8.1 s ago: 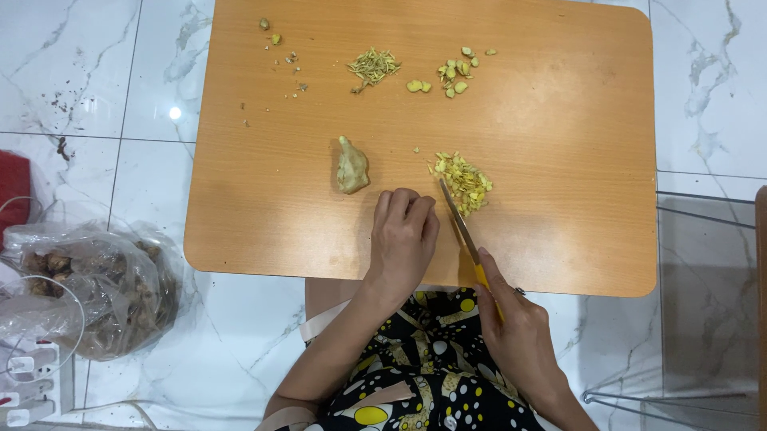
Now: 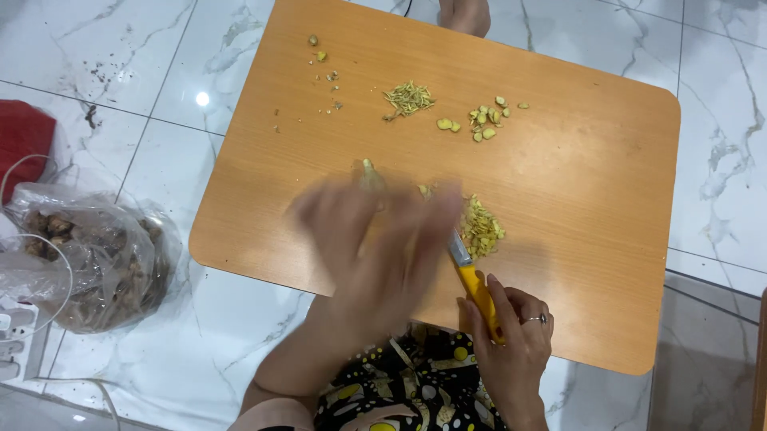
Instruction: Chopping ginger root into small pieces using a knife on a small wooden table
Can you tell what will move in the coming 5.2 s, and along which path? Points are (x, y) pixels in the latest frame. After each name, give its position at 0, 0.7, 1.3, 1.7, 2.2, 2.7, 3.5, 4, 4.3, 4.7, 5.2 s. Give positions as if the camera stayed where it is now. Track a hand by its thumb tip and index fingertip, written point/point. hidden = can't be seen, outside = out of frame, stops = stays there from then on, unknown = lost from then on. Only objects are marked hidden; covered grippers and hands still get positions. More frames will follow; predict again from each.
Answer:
yellow-handled knife: (470, 275) (478, 263) (483, 240) (482, 245) (483, 244) (480, 272) (474, 290) (470, 283) (478, 286) stops
round ginger slice: (443, 123) hidden hidden hidden (441, 214) (455, 233) stops
left hand: (435, 234)/(439, 202) (475, 118)/(477, 118) (474, 104)/(475, 98) (436, 191)/(445, 189) (438, 222)/(440, 214) (449, 242)/(453, 233) (445, 245)/(449, 240) stops
right hand: (465, 305)/(487, 279) (478, 296)/(504, 279) (479, 277)/(489, 269) (501, 288)/(501, 273) (510, 288)/(516, 279) (490, 317)/(503, 297) (485, 346)/(495, 313) (480, 335)/(489, 303) (491, 337)/(499, 306) stops

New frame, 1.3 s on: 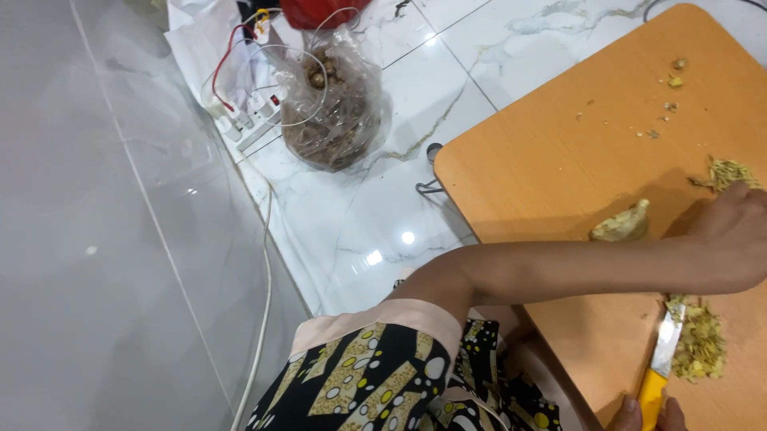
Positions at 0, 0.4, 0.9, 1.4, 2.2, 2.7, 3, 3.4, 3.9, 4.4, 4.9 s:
yellow-handled knife: (658, 369) (695, 383) (701, 384) (671, 403) (645, 412) (654, 406) (655, 413) (647, 411) (651, 413) (654, 411) (660, 418)
round ginger slice: hidden hidden (699, 328) (691, 353) (683, 355) stops
left hand: (756, 240)/(760, 234) (715, 305)/(734, 312) (685, 331)/(693, 326) (670, 354)/(681, 350) (661, 353)/(670, 352) (658, 352)/(667, 353) (658, 354)/(667, 353) (654, 353)/(664, 352) (659, 356)/(670, 352) (657, 355)/(664, 355) (662, 357)/(671, 356)
right hand: (625, 396)/(639, 398) outside/(702, 426) outside outside outside outside outside outside outside outside outside

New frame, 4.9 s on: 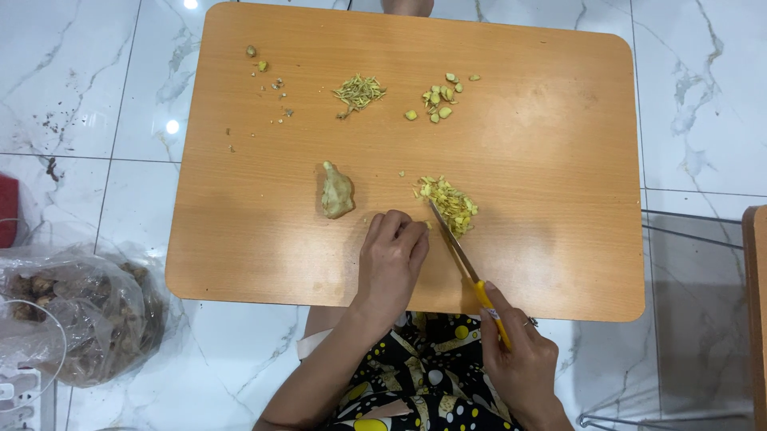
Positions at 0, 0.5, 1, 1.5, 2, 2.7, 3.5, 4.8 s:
yellow-handled knife: (469, 267) (461, 269) (459, 269) (460, 272) (459, 270) (454, 263) (463, 269) (462, 273)
right hand: (487, 314)/(492, 284) (480, 320)/(485, 288) (479, 318)/(482, 286) (482, 319)/(483, 286) (481, 317)/(481, 287) (476, 310)/(478, 278) (481, 318)/(485, 286) (483, 320)/(485, 290)

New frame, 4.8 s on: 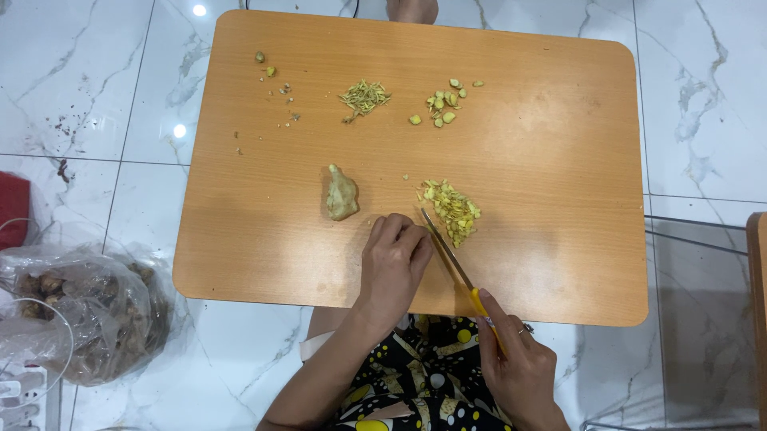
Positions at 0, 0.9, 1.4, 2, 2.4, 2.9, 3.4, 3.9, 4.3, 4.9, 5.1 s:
right hand: (484, 322)/(486, 291) (485, 326)/(488, 296) (485, 321)/(483, 292) (481, 320)/(483, 287) (482, 322)/(486, 292) (484, 323)/(487, 292) (488, 319)/(493, 289) (479, 320)/(484, 288) (481, 323)/(482, 292) (472, 314)/(473, 280) (474, 324)/(477, 290)

